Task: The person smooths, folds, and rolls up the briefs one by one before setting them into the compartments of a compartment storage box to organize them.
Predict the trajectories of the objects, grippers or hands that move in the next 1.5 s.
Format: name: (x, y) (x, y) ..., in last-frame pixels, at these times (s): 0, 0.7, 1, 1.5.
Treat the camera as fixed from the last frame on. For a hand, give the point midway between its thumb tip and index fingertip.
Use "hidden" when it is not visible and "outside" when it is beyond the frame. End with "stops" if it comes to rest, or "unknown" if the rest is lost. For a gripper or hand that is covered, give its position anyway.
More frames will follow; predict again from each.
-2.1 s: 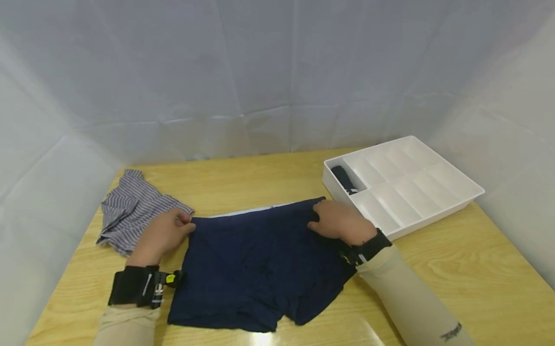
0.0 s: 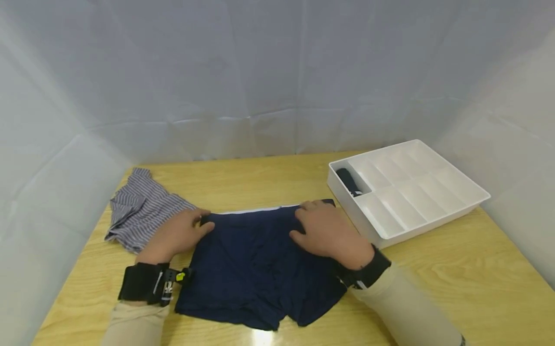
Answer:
left hand: (208, 218) (207, 211) (206, 220) (199, 225)
right hand: (285, 227) (175, 336) (176, 335) (176, 340)

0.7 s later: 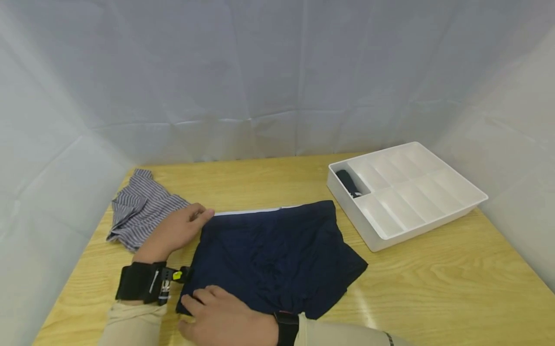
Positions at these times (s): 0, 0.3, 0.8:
left hand: (208, 212) (207, 220) (200, 225)

